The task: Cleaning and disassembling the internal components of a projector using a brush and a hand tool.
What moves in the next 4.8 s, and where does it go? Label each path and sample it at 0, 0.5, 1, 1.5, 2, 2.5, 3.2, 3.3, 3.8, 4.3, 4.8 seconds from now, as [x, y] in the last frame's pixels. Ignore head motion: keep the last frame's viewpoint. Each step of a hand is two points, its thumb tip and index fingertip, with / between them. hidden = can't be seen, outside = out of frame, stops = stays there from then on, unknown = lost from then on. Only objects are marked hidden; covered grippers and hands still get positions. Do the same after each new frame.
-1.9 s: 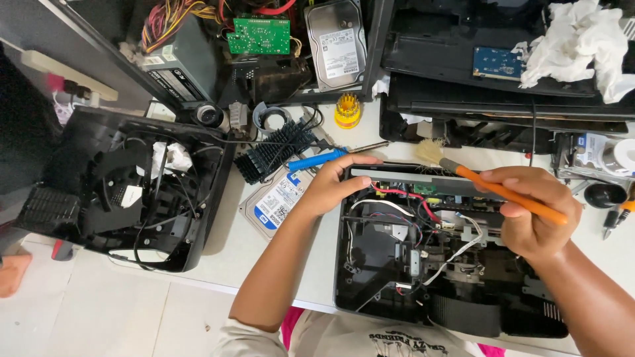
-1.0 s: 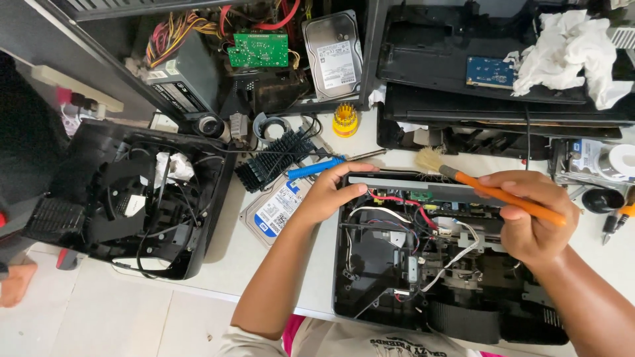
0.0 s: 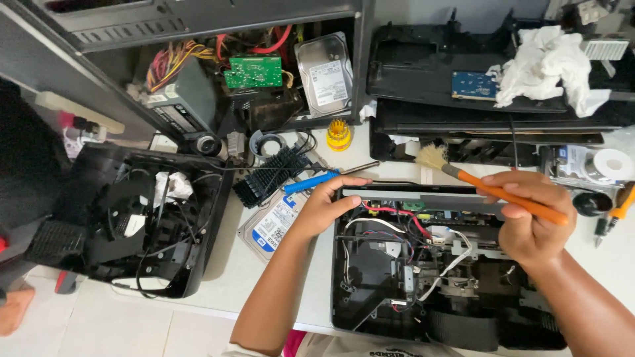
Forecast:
orange-handled paintbrush: [490, 188] [465, 176] [458, 172] [458, 168] [451, 173] [505, 151] [509, 181] [508, 166] [553, 179] [353, 179] [560, 169]
opened black projector body with lens and wiring: [444, 270] [446, 264] [445, 269] [445, 264] [438, 252] [444, 261] [446, 268] stops
left hand: [360, 198]/[367, 183] [361, 198]/[366, 174] [361, 199]/[368, 177] [360, 201]/[368, 177] [358, 197]/[367, 177] [359, 198]/[367, 179] [355, 198]/[362, 176] [355, 198]/[364, 176] [352, 194]/[363, 178] [312, 181]/[353, 179] [348, 186]/[363, 181]
right hand: [512, 210]/[512, 188] [473, 171]/[476, 154] [458, 165]/[453, 153] [446, 173]/[442, 161] [448, 176]/[443, 168] [507, 162]/[493, 154] [504, 167]/[507, 167] [492, 161]/[497, 158] [550, 160]/[553, 152] [341, 177]/[347, 173] [555, 151]/[553, 166]

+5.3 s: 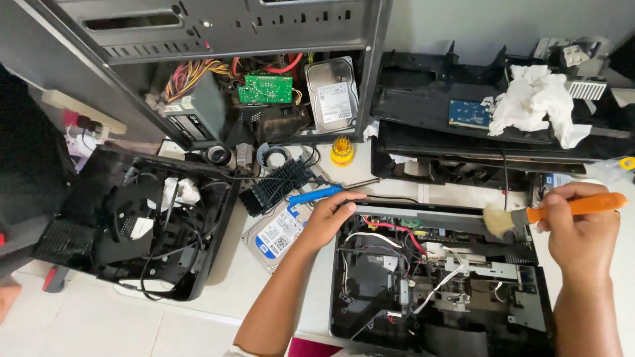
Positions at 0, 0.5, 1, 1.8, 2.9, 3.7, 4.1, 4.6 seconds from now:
orange-handled paintbrush: [554, 211] [549, 215] [551, 214] [552, 213] [393, 199] [498, 242] [479, 222] [482, 226]
left hand: [354, 203]/[366, 196] [353, 204]/[365, 195] [353, 203]/[364, 194] [355, 203]/[364, 193] [344, 197]/[362, 195] [380, 214]/[387, 201] [422, 237]/[405, 229] [449, 272]/[434, 272]
right hand: [555, 196]/[557, 197] [529, 205]/[538, 198] [530, 203]/[537, 195] [530, 200]/[539, 193] [373, 213]/[371, 202] [477, 239]/[473, 214] [483, 219]/[472, 217] [471, 219]/[474, 215]

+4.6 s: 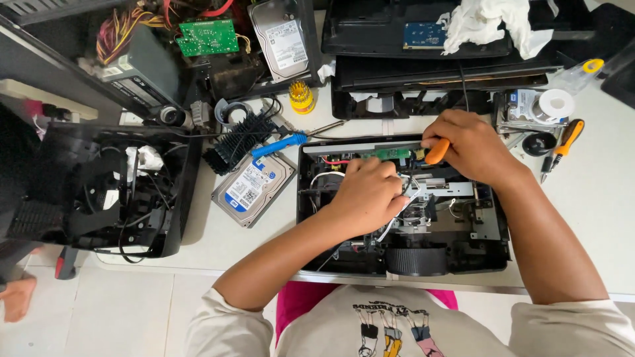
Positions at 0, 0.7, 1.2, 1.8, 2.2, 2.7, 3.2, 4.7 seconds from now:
orange-handled paintbrush: [437, 150] [426, 152] [436, 155] [434, 161] [436, 161] [441, 160] [443, 158] [464, 162]
left hand: [403, 196]/[389, 200] [428, 164]/[410, 167] [394, 164]/[405, 142] [398, 147]/[404, 141] [399, 146]/[404, 143] [399, 148]/[404, 143] [401, 149]/[404, 145] [389, 154]/[406, 138]
right hand: [425, 144]/[428, 140] [420, 160]/[422, 143] [418, 159]/[424, 152] [412, 170]/[424, 164] [412, 171]/[427, 163] [416, 169]/[431, 164] [422, 169]/[438, 166] [443, 175]/[426, 151]

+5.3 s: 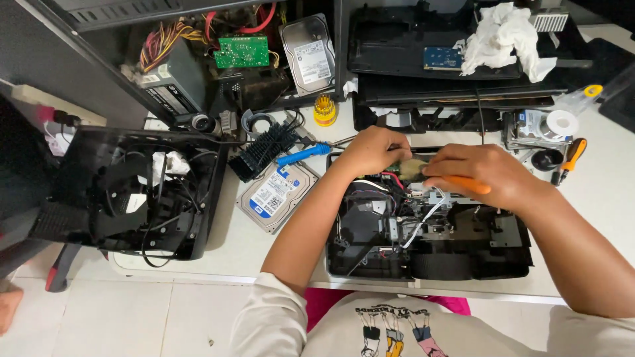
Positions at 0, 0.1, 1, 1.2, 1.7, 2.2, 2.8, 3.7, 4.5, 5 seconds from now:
orange-handled paintbrush: [444, 178] [456, 176] [501, 163] [502, 164] [438, 177] [523, 133] [460, 149] [450, 145] [411, 132] [516, 131]
left hand: [409, 153]/[406, 160] [409, 154]/[405, 161] [408, 154]/[405, 156] [410, 153]/[407, 155] [409, 152]/[407, 156] [415, 143]/[412, 151] [414, 167]/[411, 146] [328, 150]/[348, 140] [322, 150]/[347, 139] [336, 154]/[350, 148]
right hand: [432, 188]/[425, 177] [445, 182]/[442, 177] [488, 165]/[489, 154] [486, 168]/[493, 158] [436, 188]/[422, 179] [504, 129]/[508, 131] [453, 161]/[445, 154] [443, 157]/[435, 144] [399, 130]/[404, 144] [506, 120]/[523, 130]

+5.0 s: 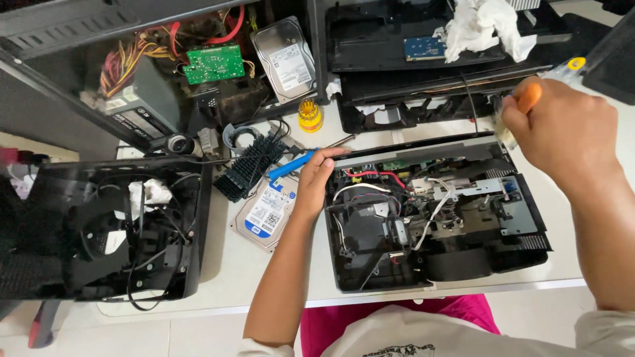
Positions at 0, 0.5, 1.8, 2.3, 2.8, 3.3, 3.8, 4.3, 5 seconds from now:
orange-handled paintbrush: [518, 112] [507, 116] [368, 157] [376, 178] [381, 251] [413, 250] [367, 251] [353, 244] [355, 235]
right hand: [506, 102]/[525, 110] [485, 99]/[500, 103] [353, 174]/[345, 163] [368, 187]/[364, 180] [377, 247]/[374, 246] [408, 267]/[393, 253] [370, 278]/[370, 261] [348, 277]/[351, 246] [343, 250]/[349, 239]

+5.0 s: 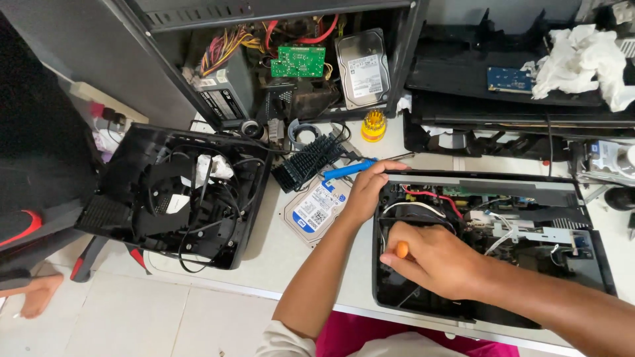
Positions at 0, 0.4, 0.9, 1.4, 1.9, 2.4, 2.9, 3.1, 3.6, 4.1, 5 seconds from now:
orange-handled paintbrush: [401, 248] [399, 250] [401, 241] [454, 269] [385, 244] [391, 240] [423, 252] [418, 250] [423, 247] [428, 257] [416, 259]
right hand: [386, 259]/[394, 250] [384, 259]/[399, 251] [392, 249]/[397, 238] [450, 274]/[446, 260] [390, 258]/[390, 252] [393, 260]/[396, 247] [420, 252]/[415, 239] [415, 258]/[413, 243] [423, 261]/[419, 240] [425, 266]/[426, 253] [413, 279]/[416, 258]

